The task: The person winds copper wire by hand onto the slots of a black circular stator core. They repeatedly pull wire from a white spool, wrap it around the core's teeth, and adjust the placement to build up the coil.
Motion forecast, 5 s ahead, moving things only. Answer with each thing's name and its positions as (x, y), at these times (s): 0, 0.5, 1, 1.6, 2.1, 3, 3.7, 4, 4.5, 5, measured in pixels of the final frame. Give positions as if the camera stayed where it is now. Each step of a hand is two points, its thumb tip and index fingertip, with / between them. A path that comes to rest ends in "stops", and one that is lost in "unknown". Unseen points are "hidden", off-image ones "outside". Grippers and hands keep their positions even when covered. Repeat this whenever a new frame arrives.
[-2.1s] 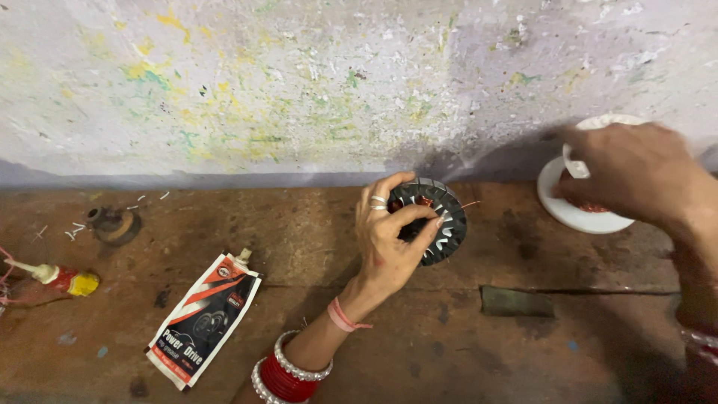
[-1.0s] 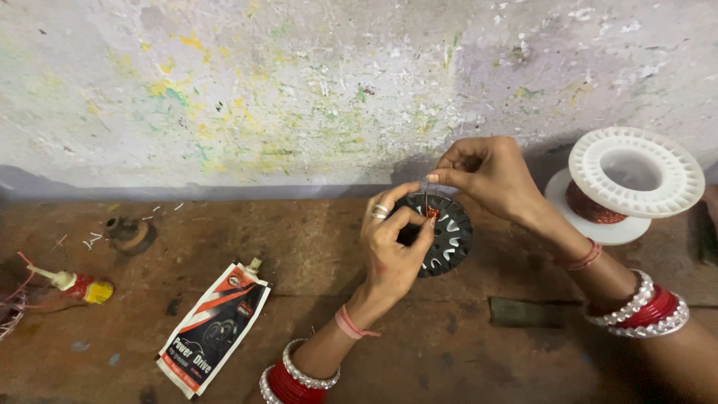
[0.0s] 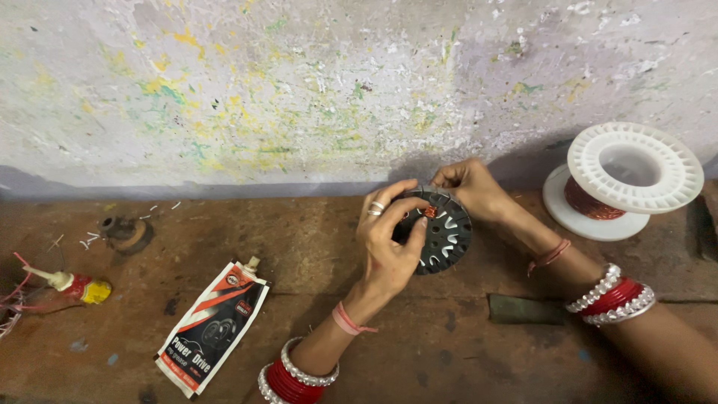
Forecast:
left hand: (419, 221)/(422, 206) (430, 216)/(430, 191) (421, 204)/(424, 184) (415, 208)/(416, 184) (415, 205)/(415, 196) (430, 206)/(430, 198) (417, 203)/(414, 204) (416, 205)/(413, 203) (418, 206)/(411, 201) (430, 235)/(443, 216)
right hand: (429, 197)/(431, 197) (428, 211)/(422, 205) (429, 215)/(424, 207) (429, 209)/(428, 206) (433, 211)/(424, 202) (479, 195)/(481, 198) (470, 228)/(466, 224) (467, 234)/(454, 236) (463, 243)/(456, 242) (468, 240)/(451, 229)

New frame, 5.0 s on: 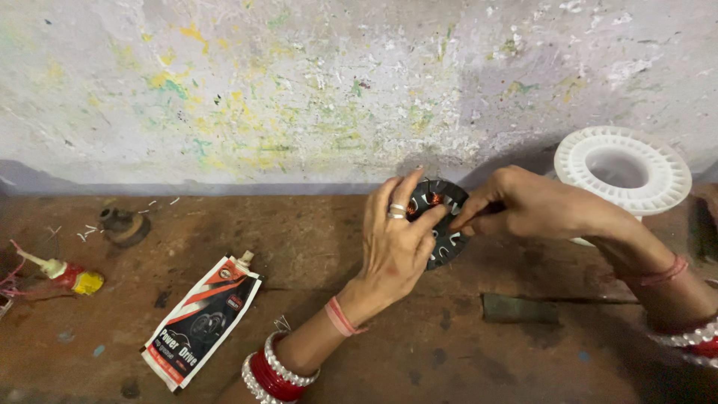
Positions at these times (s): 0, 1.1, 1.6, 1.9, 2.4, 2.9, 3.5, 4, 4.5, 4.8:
left hand: (428, 229)/(442, 209) (432, 216)/(423, 210) (433, 219)/(422, 214) (432, 222)/(421, 218) (427, 216)/(416, 183) (421, 206)/(412, 183) (411, 202)/(410, 179) (415, 208)/(413, 188) stops
right hand: (467, 234)/(451, 223) (424, 174)/(428, 171) (423, 180)/(420, 178) (425, 182)/(423, 180) (421, 196)/(418, 193) (419, 197)/(420, 194) (424, 195)/(425, 192) stops

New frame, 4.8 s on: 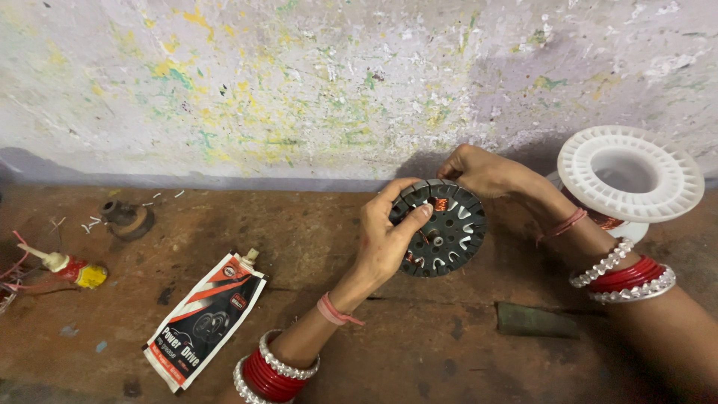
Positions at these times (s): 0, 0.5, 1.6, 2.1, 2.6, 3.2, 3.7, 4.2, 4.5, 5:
left hand: (428, 209)/(425, 187) (429, 208)/(426, 186) (433, 209)/(431, 193) (433, 210)/(430, 192) (432, 208)/(430, 193) (433, 209)/(431, 193) (428, 216)/(410, 178) (421, 224)/(449, 204) (440, 218)/(442, 201) (441, 216)/(437, 203)
right hand: (441, 198)/(439, 194) (443, 196)/(441, 188) (476, 184)/(474, 175) (472, 206)/(474, 205) (482, 197)/(475, 199) (472, 213)/(470, 213) (486, 218)/(476, 211) (453, 203)/(455, 201) (445, 172)/(443, 165) (429, 174)/(432, 171)

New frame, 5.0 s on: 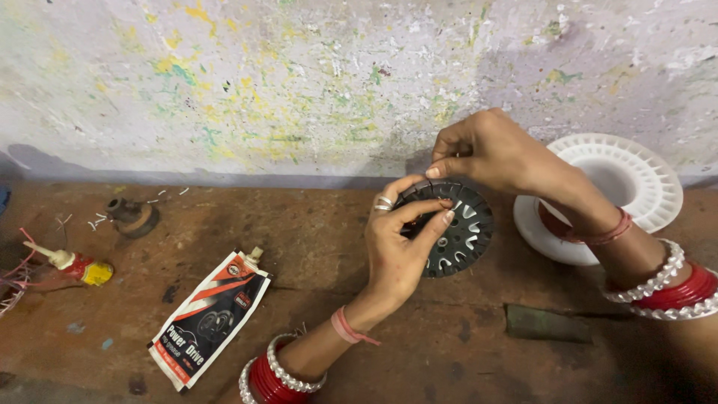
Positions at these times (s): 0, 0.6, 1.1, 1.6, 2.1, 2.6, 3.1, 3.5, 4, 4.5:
white spool of copper wire: (599, 198) (599, 198) (599, 198) (599, 198) (599, 198) (599, 198) (599, 198) (599, 198) (599, 198) (591, 211)
left hand: (449, 218)/(445, 205) (442, 217)/(438, 214) (440, 225)/(418, 165) (437, 222)/(436, 192) (417, 174)/(428, 189) (438, 196)/(435, 193) (442, 176)/(449, 173) (454, 170)/(458, 173) (420, 153)/(447, 186) (435, 162)/(445, 186)
right hand: (437, 174)/(439, 170) (448, 174)/(446, 169) (458, 175)/(450, 171) (478, 169)/(473, 164) (467, 197)/(466, 183) (476, 232)/(464, 223) (477, 236)/(469, 201) (479, 236)/(465, 204) (479, 241)/(465, 208) (525, 170)/(566, 100)

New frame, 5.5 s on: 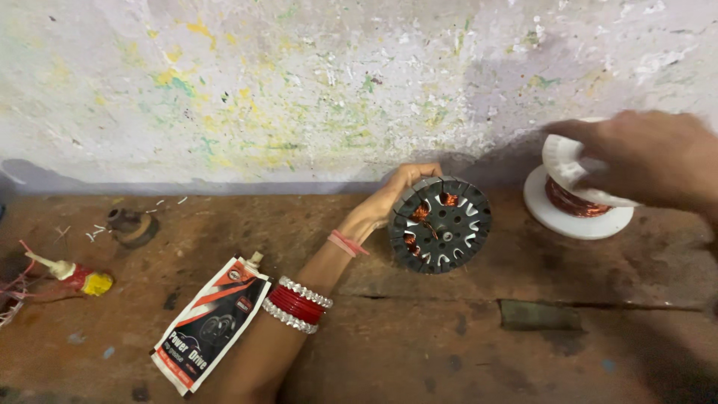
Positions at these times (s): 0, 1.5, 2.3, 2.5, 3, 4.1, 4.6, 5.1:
left hand: (420, 160)/(438, 193) (420, 167)/(437, 192) (423, 170)/(432, 168) (438, 173)/(436, 159) (455, 206)/(441, 179) (443, 210)/(440, 202) (445, 207)/(436, 208) (440, 207)/(438, 201)
right hand: (591, 185)/(568, 133) (481, 217)/(478, 212) (508, 243)/(494, 254) (507, 245)/(494, 256) (508, 253)/(485, 258) (452, 236)/(457, 219) (478, 226)/(458, 221) (462, 232)/(463, 235)

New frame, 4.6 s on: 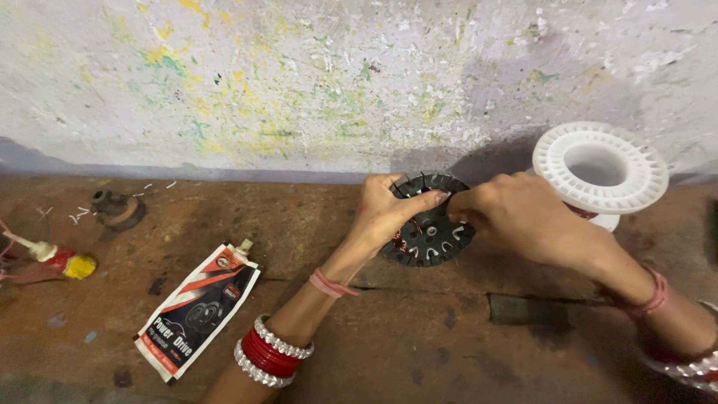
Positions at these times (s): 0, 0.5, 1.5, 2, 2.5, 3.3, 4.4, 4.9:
black circular stator core: (427, 219) (419, 220) (420, 205) (417, 214) (419, 215) (422, 213) (428, 210) (430, 212)
left hand: (438, 198)/(429, 199) (433, 197)/(431, 192) (426, 175)/(423, 170) (427, 186)/(421, 188) (429, 189)/(426, 182) (430, 187)/(404, 152) (406, 183)/(402, 161) (443, 222)/(444, 207)
right hand: (470, 218)/(450, 212) (455, 224)/(456, 226) (435, 199)/(444, 194) (456, 211)/(448, 215) (456, 215)/(457, 222) (463, 226)/(465, 225) (504, 232)/(471, 233) (481, 239)/(467, 238)

